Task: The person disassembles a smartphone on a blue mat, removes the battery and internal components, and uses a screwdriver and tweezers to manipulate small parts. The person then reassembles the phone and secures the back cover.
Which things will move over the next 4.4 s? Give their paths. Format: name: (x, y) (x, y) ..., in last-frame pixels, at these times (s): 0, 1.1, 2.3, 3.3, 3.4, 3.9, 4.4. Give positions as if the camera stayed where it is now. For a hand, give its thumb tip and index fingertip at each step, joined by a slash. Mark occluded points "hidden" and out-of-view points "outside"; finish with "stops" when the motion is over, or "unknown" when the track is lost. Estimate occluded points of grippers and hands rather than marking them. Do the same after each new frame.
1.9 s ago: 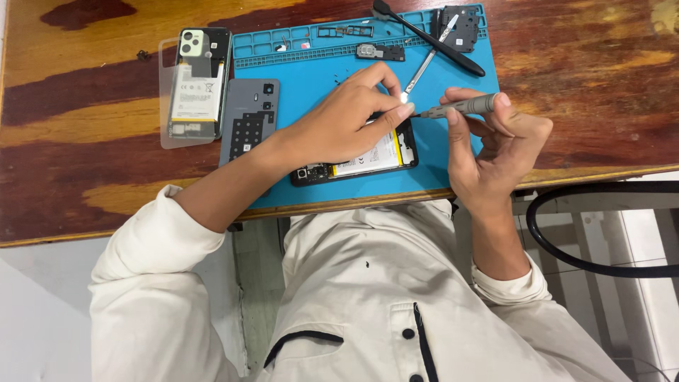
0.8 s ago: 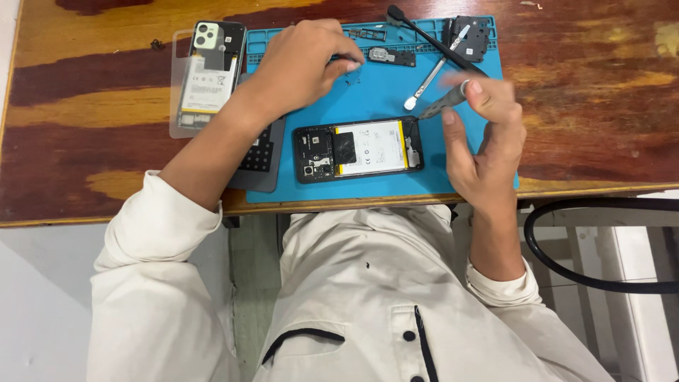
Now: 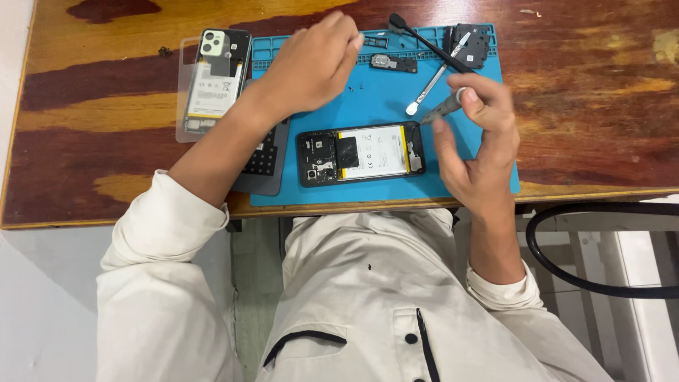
gray precision screwdriver: (446, 106) (468, 107) (446, 106) (481, 111) (483, 116) (481, 118) (467, 107)
left hand: (361, 43)/(351, 46) (396, 80)/(384, 77) (398, 110)/(388, 104) (410, 94)/(404, 98) (412, 90)/(408, 103) (413, 97)/(413, 112) (405, 126)/(411, 120)
right hand: (438, 116)/(465, 94) (448, 112)/(499, 96) (438, 123)/(470, 88) (474, 108)/(531, 109) (481, 112)/(538, 123) (477, 117)/(532, 132) (460, 107)/(505, 107)

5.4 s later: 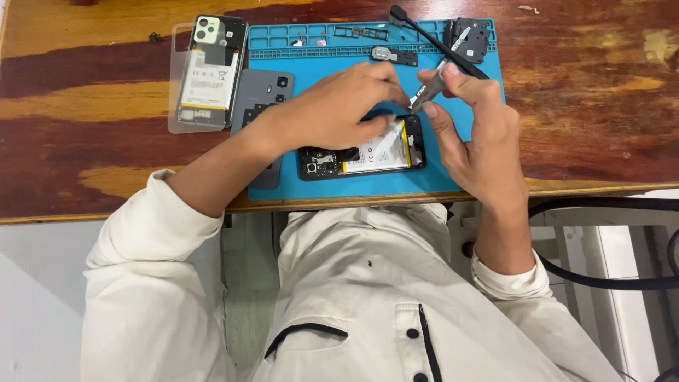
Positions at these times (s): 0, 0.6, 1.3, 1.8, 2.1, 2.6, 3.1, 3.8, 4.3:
opened black smartphone with exposed battery: (362, 150) (358, 151) (351, 157) (352, 169) (345, 170) (318, 125) (308, 118) (301, 158) (321, 184)
gray precision screwdriver: (430, 89) (426, 93) (429, 91) (438, 94) (453, 95) (493, 88) (484, 90) (487, 93) (478, 93)
left hand: (388, 127)/(403, 110) (333, 202)/(307, 123) (327, 194)/(301, 132) (319, 220)/(313, 152) (314, 219)/(311, 171) (268, 123)/(263, 142) (280, 110)/(272, 124) (287, 167)/(254, 171) (302, 214)/(320, 181)
right hand: (427, 103)/(449, 76) (433, 112)/(446, 80) (415, 105)/(451, 80) (418, 102)/(464, 79) (436, 96)/(498, 75) (485, 86)/(547, 82) (477, 86)/(539, 81) (478, 88)/(542, 83) (470, 89)/(531, 80)

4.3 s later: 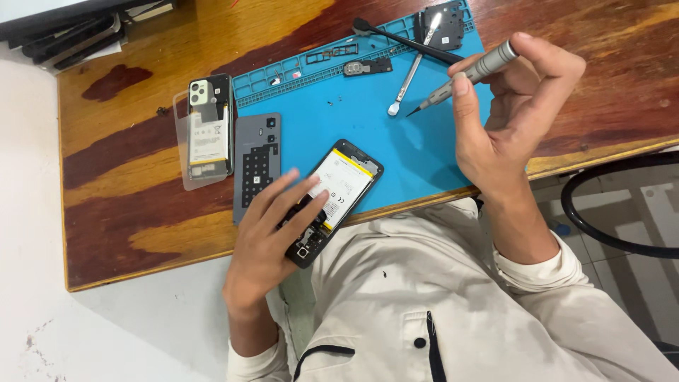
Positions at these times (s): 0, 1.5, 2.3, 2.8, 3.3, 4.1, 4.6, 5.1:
opened black smartphone with exposed battery: (330, 202) (307, 159) (345, 191) (346, 194) (353, 192) (326, 156) (342, 186) (343, 189)
gray precision screwdriver: (464, 79) (444, 97) (401, 117) (374, 97) (411, 68) (427, 65) (441, 91) (437, 111)
left hand: (320, 233)/(327, 201) (302, 182)/(300, 154) (335, 216)/(346, 199) (338, 220)/(351, 201) (338, 220)/(351, 193) (304, 184)/(307, 163) (327, 213)/(340, 189) (295, 236)/(343, 198)
right hand: (457, 75)/(517, 52) (439, 99)/(492, 77) (398, 124)/(428, 100) (368, 101)/(383, 60) (397, 80)/(421, 43) (380, 109)/(415, 37) (432, 108)/(439, 87) (438, 120)/(435, 99)

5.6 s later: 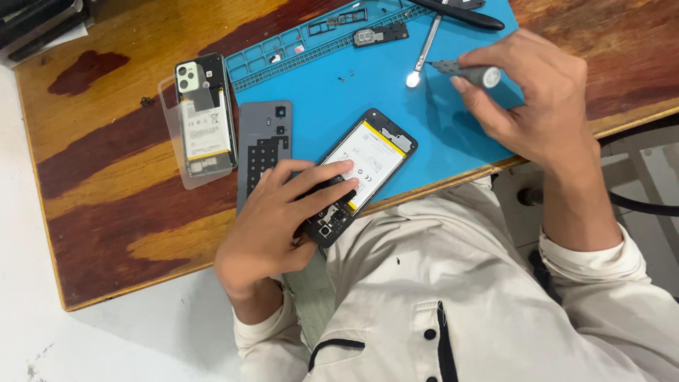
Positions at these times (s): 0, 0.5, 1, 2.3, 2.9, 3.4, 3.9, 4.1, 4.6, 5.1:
opened black smartphone with exposed battery: (355, 176) (340, 158) (341, 150) (356, 156) (354, 157) (355, 157) (358, 155) (358, 155) (353, 157) (356, 168)
gray precision screwdriver: (463, 71) (465, 71) (467, 75) (476, 78) (476, 78) (476, 78) (476, 78) (476, 78) hidden hidden
thin metal pry tool: (430, 38) (430, 38) (430, 38) (417, 46) (427, 47) (429, 51) (465, 58) (476, 60) (486, 65) (486, 65)
left hand: (305, 240)/(354, 185) (267, 200)/(273, 135) (270, 179)/(269, 140) (417, 162)/(389, 109) (415, 162)/(385, 109) (414, 161)/(385, 109) (418, 193)/(349, 116) (362, 213)/(286, 146) (337, 205)/(279, 154) (334, 209)/(282, 147)
right hand: (465, 77)/(473, 66) (489, 82)/(483, 60) (492, 85)/(484, 66) (426, 52)/(420, 41) (423, 61)/(422, 32) (430, 63)/(431, 37) unknown

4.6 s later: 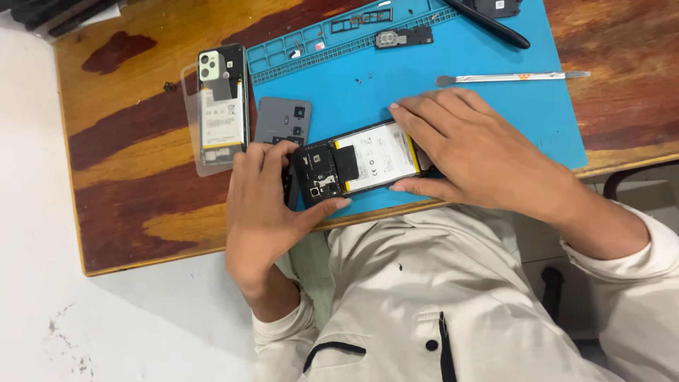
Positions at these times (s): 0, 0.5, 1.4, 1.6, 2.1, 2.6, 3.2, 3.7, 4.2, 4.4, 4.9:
opened black smartphone with exposed battery: (364, 160) (366, 172) (327, 178) (328, 180) (335, 167) (330, 155) (337, 144) (334, 139) (327, 144) (327, 145) (336, 158)
gray precision screwdriver: hidden hidden (468, 137) (476, 137) (447, 133) (429, 97) (435, 102) (430, 101) (436, 104) (434, 108) (443, 56)
left hand: (345, 204)/(293, 148) (341, 209)/(295, 142) (312, 181)/(270, 138) (320, 186)/(274, 141) (369, 156)/(282, 117) (360, 147)/(284, 108) (369, 135)/(301, 93) (370, 130)/(299, 84) (367, 138)/(296, 91) (365, 139)/(293, 92) (370, 143)/(315, 90)
right hand: (396, 189)/(395, 106) (405, 206)/(399, 131) (479, 152)/(480, 118) (486, 142)/(488, 125) (446, 141)/(450, 127) (412, 119)/(426, 100) (424, 124)/(423, 91) (419, 106)/(428, 88) (428, 122)/(436, 97) (423, 127)/(430, 99) (436, 76)/(438, 54)

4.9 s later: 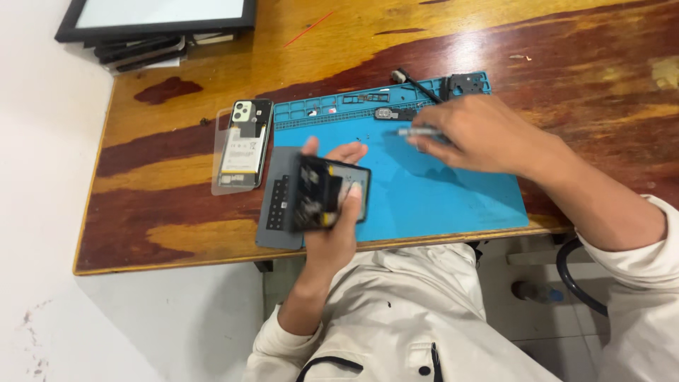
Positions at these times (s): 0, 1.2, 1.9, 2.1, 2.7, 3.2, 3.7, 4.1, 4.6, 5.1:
opened black smartphone with exposed battery: (330, 193) (292, 173) (303, 166) (305, 165) (302, 167) stops
gray precision screwdriver: (422, 132) (417, 129) (403, 163) (401, 167) (399, 170) (396, 170) stops
left hand: (359, 189)/(321, 140) (342, 187)/(291, 140) (341, 184)/(321, 154) (342, 184)/(316, 155) stops
right hand: (417, 147)/(420, 132) (407, 142)/(412, 128) (395, 176)/(394, 165) (392, 179)/(393, 171) (389, 182)/(394, 173) (389, 188)/(393, 163) (386, 185)/(394, 166) (385, 180)/(396, 168) (381, 178)/(404, 173) (381, 187)/(394, 161)

